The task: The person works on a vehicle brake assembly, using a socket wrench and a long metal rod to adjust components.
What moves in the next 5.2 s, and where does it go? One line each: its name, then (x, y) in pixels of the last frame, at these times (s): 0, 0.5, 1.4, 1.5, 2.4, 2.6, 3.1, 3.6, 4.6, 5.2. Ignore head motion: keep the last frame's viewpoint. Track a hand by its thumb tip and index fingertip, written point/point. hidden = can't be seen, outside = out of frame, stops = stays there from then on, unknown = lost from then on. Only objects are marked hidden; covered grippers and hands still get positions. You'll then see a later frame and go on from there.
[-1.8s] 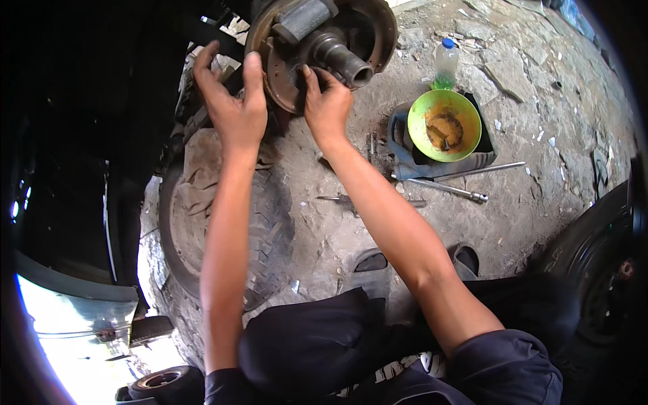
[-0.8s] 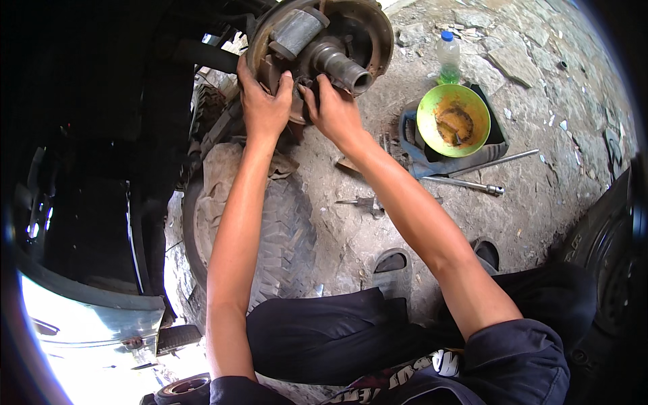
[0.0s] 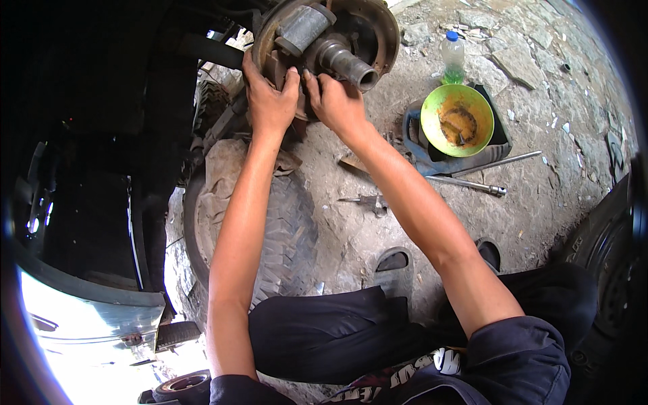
left hand: (295, 70)/(249, 48) (296, 70)/(249, 48) (293, 70)/(252, 50) (296, 70)/(253, 50) (292, 67)/(260, 45) (292, 67)/(258, 44) (294, 67)/(258, 46) (294, 67)/(258, 45) (297, 68)/(257, 50) (349, 146)/(328, 131)
right hand: (309, 78)/(320, 90) (308, 79)/(323, 82) (308, 81)/(320, 86) (309, 81)/(321, 86) (308, 83)/(321, 88) (307, 80)/(321, 87) (308, 77)/(320, 85) (307, 79)/(320, 87) (314, 83)/(322, 97) (486, 209)/(488, 199)

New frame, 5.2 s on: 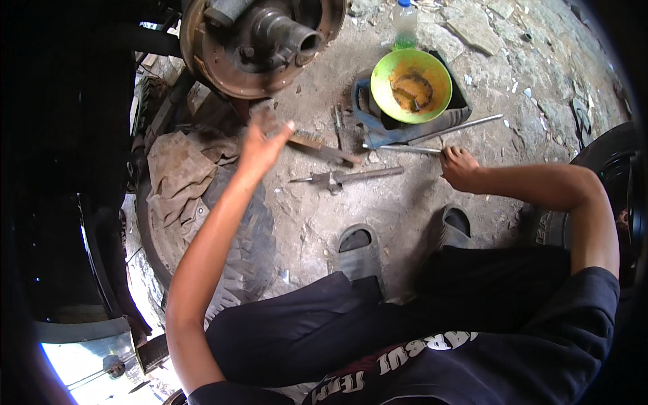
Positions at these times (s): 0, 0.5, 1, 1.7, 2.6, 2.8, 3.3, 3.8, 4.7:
long chrome socket wrench: (420, 151) (414, 157) (324, 149) (289, 105) (280, 102) (289, 106) (295, 100) (283, 99) (288, 109)
left hand: (292, 123)/(269, 110) (312, 153)/(302, 134) (284, 109)/(289, 108) (268, 68)/(278, 64) (265, 61)/(276, 59) (274, 64)/(288, 63) (277, 55)/(286, 61) (269, 55)/(278, 60) (270, 55)/(276, 61)
right hand: (448, 175)/(448, 165) (439, 171)/(439, 160) (385, 187)/(388, 176) (357, 151)/(354, 118) (336, 128)/(333, 130) (348, 112)/(338, 131) (356, 113)/(359, 144) (350, 109)/(357, 151) (342, 120)/(353, 159)

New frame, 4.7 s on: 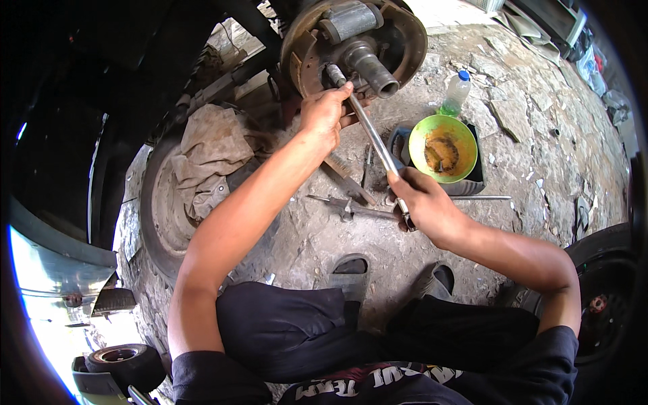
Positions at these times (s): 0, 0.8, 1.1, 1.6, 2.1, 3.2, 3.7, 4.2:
long chrome socket wrench: (374, 137) (377, 134) (377, 137) (376, 137) (377, 132) (375, 137) (412, 212) (417, 208)
left hand: (351, 81)/(352, 88) (350, 80)/(351, 86) (347, 79)/(348, 85) (348, 82)/(355, 92) (353, 86)/(362, 93) (363, 104)/(372, 114) (377, 176)/(375, 171) (302, 100)/(288, 88)
right hand: (395, 159)/(390, 193) (403, 156)/(405, 194) (403, 151)/(394, 190) (393, 152)/(390, 191) (407, 160)/(396, 193) (397, 206)/(409, 225) (436, 229)/(449, 233) (370, 140)/(375, 133)

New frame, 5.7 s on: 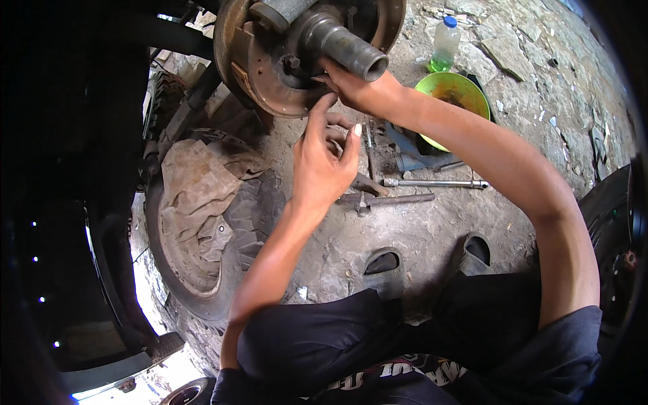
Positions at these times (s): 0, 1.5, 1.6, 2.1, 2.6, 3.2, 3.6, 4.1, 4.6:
dark hex bolt: hidden hidden hidden hidden (438, 120) (405, 102) (375, 89) (326, 71) (327, 71)
left hand: (352, 130)/(323, 98) (335, 114)/(302, 63) (333, 114)/(302, 64) (335, 114)/(312, 115) (334, 107)/(310, 112) (326, 112)/(304, 62) (326, 112)/(307, 61) (324, 114)/(307, 64) (320, 116)/(308, 62)
right hand: (330, 81)/(314, 62) (369, 102)/(351, 81) (388, 102)/(370, 81) (452, 126)/(460, 119) (438, 128)/(444, 121) (331, 88)/(330, 66) (331, 84)/(329, 64) (327, 74)/(327, 59) (329, 71)/(331, 57)

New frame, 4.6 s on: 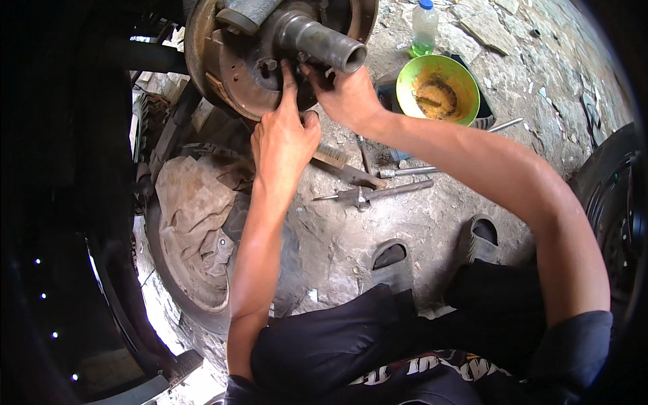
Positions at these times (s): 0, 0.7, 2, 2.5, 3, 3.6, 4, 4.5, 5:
left hand: (305, 115)/(286, 63) (304, 127)/(279, 74) (306, 127)/(277, 72) (305, 127)/(278, 72) (304, 128)/(278, 74) (305, 129)/(277, 74) (304, 128)/(275, 72) (263, 131)/(233, 121) (254, 79)/(207, 83)
right hand: (308, 70)/(308, 55) (309, 73)/(308, 58) (302, 76)/(308, 56) (297, 76)/(301, 54) stops

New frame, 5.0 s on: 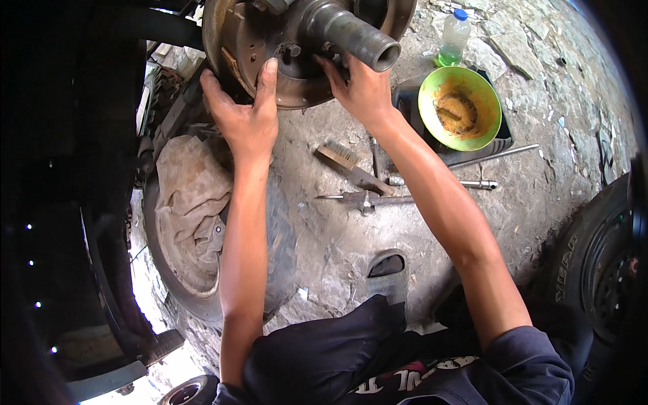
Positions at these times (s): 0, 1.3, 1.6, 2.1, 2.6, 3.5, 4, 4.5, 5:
long chrome socket wrench: (443, 183) (443, 183) (443, 183) (443, 183) (443, 183) (440, 182) (443, 191) (430, 154) (417, 142)
left hand: (276, 62)/(225, 60) (280, 63)/(214, 68) (279, 65)/(216, 66) (279, 66)/(211, 70) (277, 66)/(210, 69) (370, 167)/(350, 135) (376, 157)/(360, 145) (346, 69)/(360, 65) (330, 70)/(349, 63)
right hand: (321, 65)/(330, 41) (322, 63)/(329, 40) (321, 65)/(331, 41) (322, 68)/(331, 40) (320, 64)/(330, 38) (473, 199)/(475, 182) (471, 212)/(479, 213) (454, 197)/(454, 181) (453, 203)/(448, 152)

